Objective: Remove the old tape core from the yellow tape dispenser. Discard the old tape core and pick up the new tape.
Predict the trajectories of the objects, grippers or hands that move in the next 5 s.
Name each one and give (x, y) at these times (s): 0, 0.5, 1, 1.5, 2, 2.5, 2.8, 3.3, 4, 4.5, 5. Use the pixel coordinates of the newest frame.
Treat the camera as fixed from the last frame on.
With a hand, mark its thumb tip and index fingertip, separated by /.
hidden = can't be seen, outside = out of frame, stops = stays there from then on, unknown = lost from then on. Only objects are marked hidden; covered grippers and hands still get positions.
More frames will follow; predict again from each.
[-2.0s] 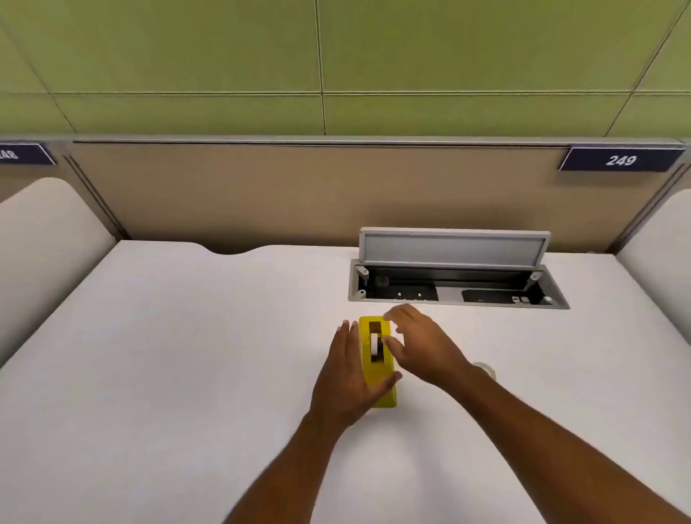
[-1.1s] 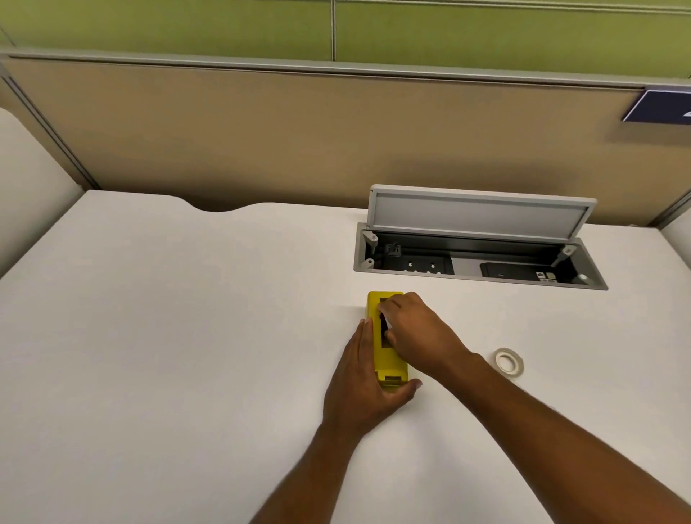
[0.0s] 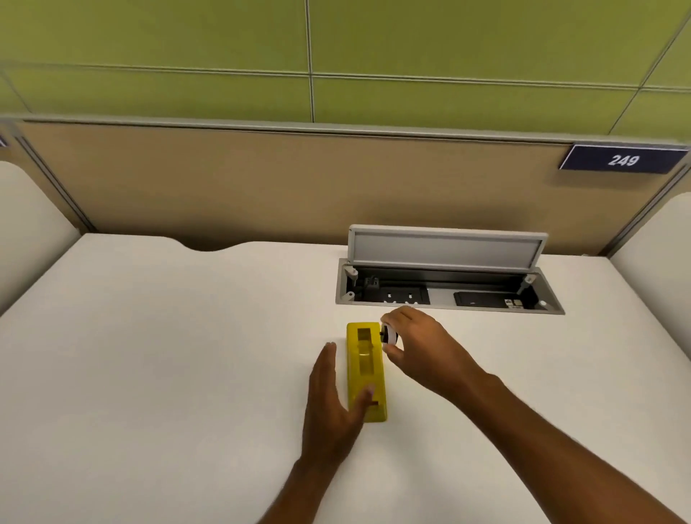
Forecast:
white empty tape core ring: (391, 334) (427, 311) (467, 315) (461, 329) (537, 341) (508, 325) (497, 334) (491, 341) stops
small black spindle hub: (384, 335) (420, 309) (464, 319) (460, 341) (551, 359) (673, 437) (681, 494) (645, 446) (491, 335) (465, 337) (475, 327)
cream roll of clear tape: (477, 386) (477, 386) (477, 386) (477, 386) (477, 386) (477, 386) (477, 386) (477, 386) (477, 386) (477, 389) (480, 333)
left hand: (376, 381)/(337, 341) (410, 314)/(412, 289) (438, 315)/(457, 288) (448, 333)/(453, 293) (556, 367)/(532, 322) (524, 333)/(505, 301) (501, 340)/(496, 308) (529, 347)/(501, 305) (485, 341)/(483, 319) (451, 341)/(461, 320) (463, 325)/(460, 304)
right hand: (379, 341)/(379, 313) (405, 319)/(398, 276) (444, 326)/(431, 271) (480, 324)/(461, 294) (541, 354)/(525, 328) (679, 447)/(660, 424) (685, 512)/(680, 494) (648, 462)/(642, 442) (503, 376)/(505, 359) (484, 394)/(477, 379) (489, 317)/(470, 310)

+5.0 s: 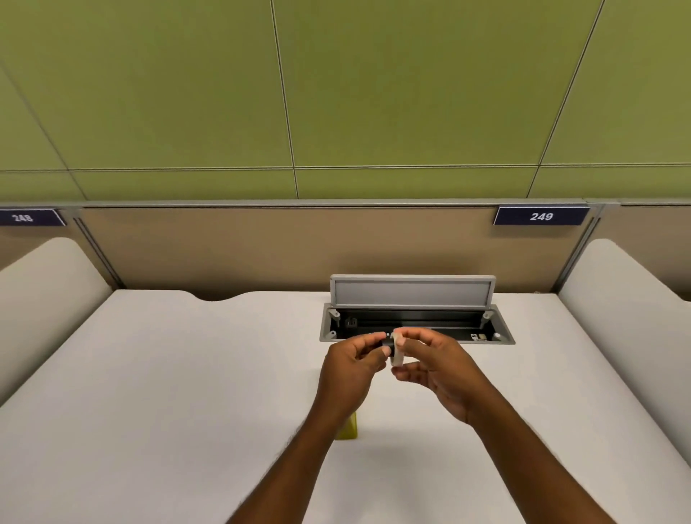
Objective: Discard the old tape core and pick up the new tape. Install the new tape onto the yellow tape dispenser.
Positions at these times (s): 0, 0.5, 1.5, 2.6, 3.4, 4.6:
small black spindle hub: (389, 345) (366, 342) hidden hidden hidden (333, 377)
cream roll of clear tape: (397, 350) (374, 346) (342, 370) (339, 369) (339, 370) (339, 376)
left hand: (385, 345)/(386, 330) (364, 348)/(367, 332) (354, 406)/(319, 363) (354, 413)/(326, 368) (355, 415)/(326, 368) (333, 383)/(330, 364)
right hand: (398, 337)/(388, 334) (370, 338)/(361, 330) (342, 363)/(341, 375) (333, 360)/(343, 361) (329, 363)/(342, 354) (333, 373)/(334, 366)

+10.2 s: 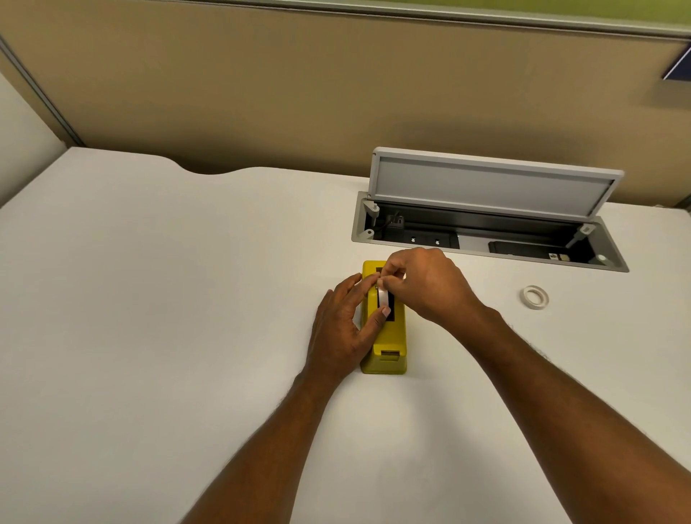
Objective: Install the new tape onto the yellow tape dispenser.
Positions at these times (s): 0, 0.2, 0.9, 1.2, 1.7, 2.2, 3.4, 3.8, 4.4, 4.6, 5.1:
left hand: (388, 304)/(373, 272) (386, 304)/(371, 273) (376, 294)/(370, 270) (379, 295)/(372, 271) (378, 296)/(369, 269) (386, 300)/(370, 270) (382, 295)/(371, 273) (366, 292)/(370, 271) (385, 295)/(371, 269) stops
right hand: (377, 276)/(381, 274) (377, 273)/(379, 272) (376, 268)/(374, 263) (374, 272)/(373, 265) (375, 269)/(373, 262) (387, 254)/(386, 249) (390, 249)/(388, 247) (394, 313)/(394, 308) (392, 368)/(395, 361) (393, 372)/(397, 363) (388, 377)/(390, 366)

